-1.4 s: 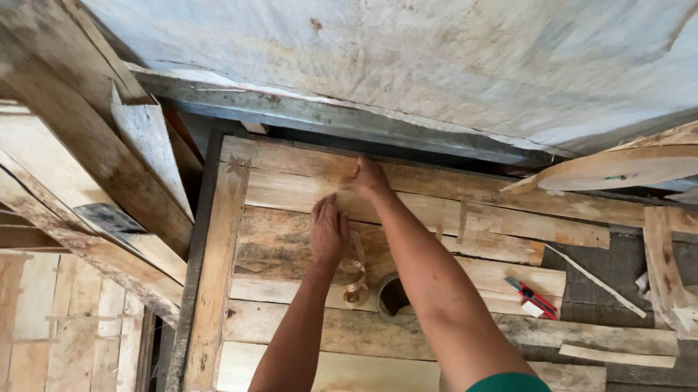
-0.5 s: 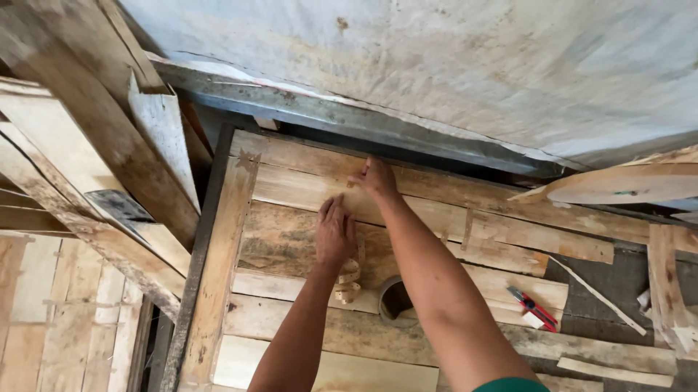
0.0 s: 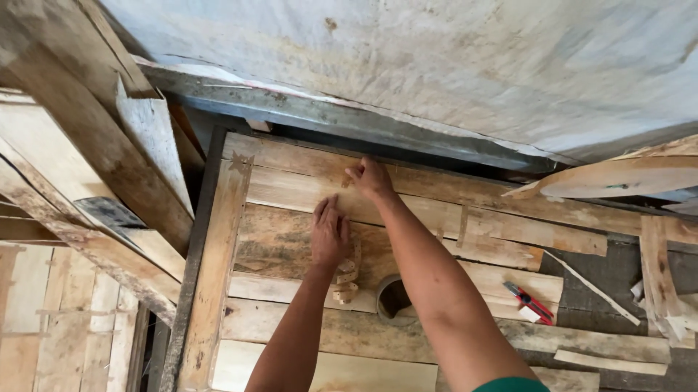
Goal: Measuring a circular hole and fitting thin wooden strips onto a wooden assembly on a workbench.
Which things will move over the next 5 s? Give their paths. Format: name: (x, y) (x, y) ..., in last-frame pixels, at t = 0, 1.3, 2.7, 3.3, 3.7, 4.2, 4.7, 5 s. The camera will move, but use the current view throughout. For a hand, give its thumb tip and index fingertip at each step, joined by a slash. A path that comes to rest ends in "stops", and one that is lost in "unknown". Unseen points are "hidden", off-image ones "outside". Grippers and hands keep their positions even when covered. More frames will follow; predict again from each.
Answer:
curled brown paper tape strip: (346, 280) (350, 277) (331, 285) (321, 256) (325, 264) (321, 267) stops
left hand: (345, 215)/(342, 211) (346, 217)/(343, 215) (317, 254)/(315, 246) (287, 220)/(285, 225) stops
right hand: (346, 170)/(360, 171) (342, 184)/(362, 173) (335, 244)/(340, 241) (297, 205)/(302, 205) (295, 204)/(302, 204) (296, 204)/(301, 205) (302, 196)/(311, 196) (295, 199)/(312, 200)

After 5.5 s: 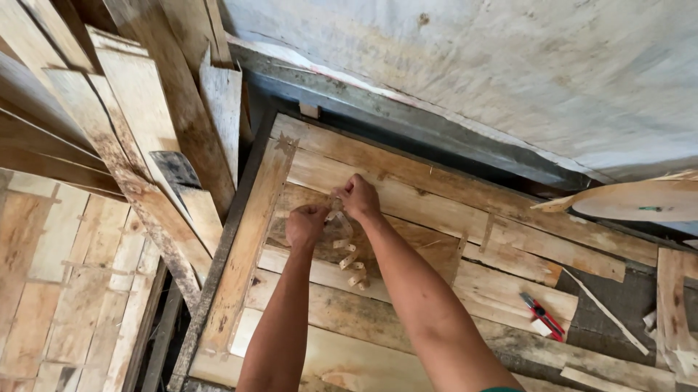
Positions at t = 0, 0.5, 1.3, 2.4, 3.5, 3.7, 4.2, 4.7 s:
curled brown paper tape strip: (347, 253) (347, 252) (348, 254) (355, 261) (354, 268) (350, 262) stops
left hand: (327, 207)/(322, 212) (328, 209)/(320, 214) (331, 207)/(321, 214) (339, 231)/(336, 225) (336, 238)/(330, 223) (335, 233)/(327, 213) (334, 234)/(330, 217) (334, 233)/(332, 229)
right hand: (332, 189)/(348, 191) (329, 194)/(349, 190) (329, 202)/(349, 190) (329, 202)/(345, 188) (406, 302)/(413, 291) (397, 268)/(397, 251) (354, 222)/(335, 203) (351, 214)/(332, 189)

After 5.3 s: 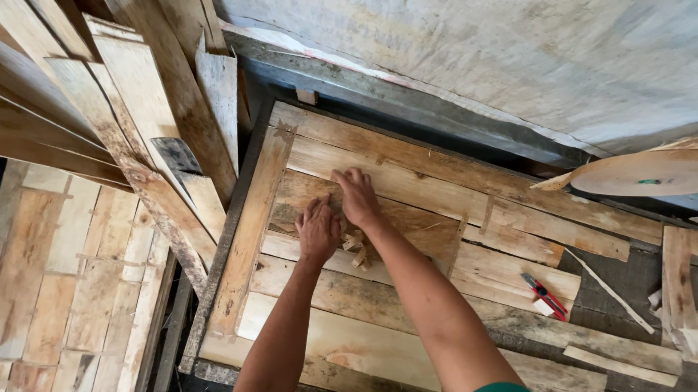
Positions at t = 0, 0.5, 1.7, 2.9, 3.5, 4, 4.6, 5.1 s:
right hand: (354, 191)/(334, 172) (349, 172)/(347, 167) (329, 186)/(348, 165) (325, 187)/(349, 160) (324, 189)/(349, 158) (324, 184)/(345, 164) (325, 175)/(346, 168) (324, 186)/(347, 161)

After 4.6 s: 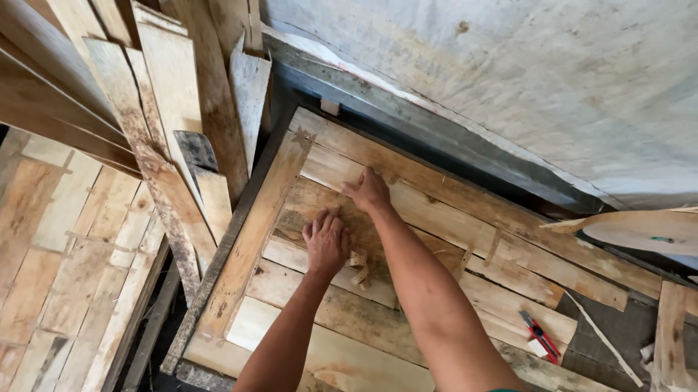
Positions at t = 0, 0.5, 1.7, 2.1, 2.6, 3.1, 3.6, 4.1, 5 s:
curled brown paper tape strip: (358, 262) (359, 263) (360, 262) (361, 262) (360, 263) (358, 272) (354, 263) (355, 299) (372, 321)
left hand: (346, 230)/(342, 224) (347, 229)/(343, 225) (349, 230)/(346, 225) (347, 230)/(344, 226) (348, 228)/(344, 223) (348, 232)/(345, 227) (348, 245)/(344, 238) (355, 294)/(350, 295) (365, 334)/(368, 323)
right hand: (341, 186)/(363, 182) (339, 197)/(365, 175) (362, 191)/(361, 187) (364, 214)/(346, 194) (364, 218)/(346, 192) (360, 228)/(352, 203) (371, 254)/(364, 229) (365, 306)/(373, 284) (387, 332)/(392, 316)

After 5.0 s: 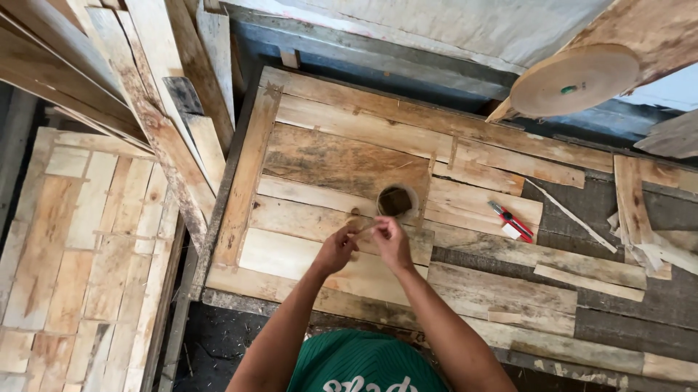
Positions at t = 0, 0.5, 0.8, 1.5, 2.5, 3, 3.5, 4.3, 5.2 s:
curled brown paper tape strip: (359, 226) (338, 227) (353, 232) (350, 224) (343, 223) (359, 238) (393, 250) (401, 234) (388, 234)
round plastic cup with dark contents: (397, 203) (397, 203) (397, 203) (397, 203) (428, 199) (444, 204) stops
left hand: (355, 239)/(357, 232) (291, 238)/(287, 225) (344, 233)/(343, 209) (384, 217)/(378, 226) (371, 206)/(368, 211) (393, 234)/(393, 236) (423, 238)/(418, 239) (439, 217)/(432, 222) (437, 212)/(428, 223)
right hand: (373, 230)/(375, 219) (404, 216)/(409, 206) (387, 226)/(389, 213) (399, 204)/(405, 191) (448, 205)/(451, 199) (466, 215)/(473, 208) (432, 240)/(438, 231) (455, 211)/(460, 206) (436, 210)/(481, 187)

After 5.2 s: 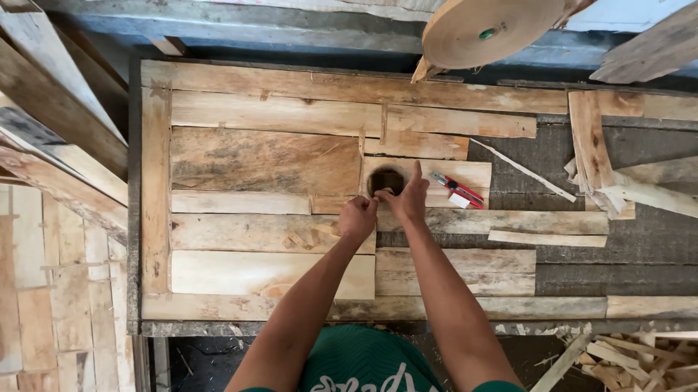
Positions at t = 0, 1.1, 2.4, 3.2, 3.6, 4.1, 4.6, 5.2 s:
curled brown paper tape strip: (327, 231) (202, 218) (251, 250) stops
left hand: (376, 198)/(371, 210) (208, 223)/(214, 231) (301, 215)/(303, 225) (303, 217)/(304, 230) (303, 218)/(306, 230) (303, 219)/(305, 230) (304, 227)/(305, 237) (305, 233)/(308, 242)
right hand: (377, 195)/(422, 161) (393, 183)/(408, 170) (311, 209)/(308, 189) (313, 195)/(315, 178) (313, 195)/(312, 174) (312, 212)/(313, 180) (308, 206)/(314, 202) (310, 206)/(313, 203)

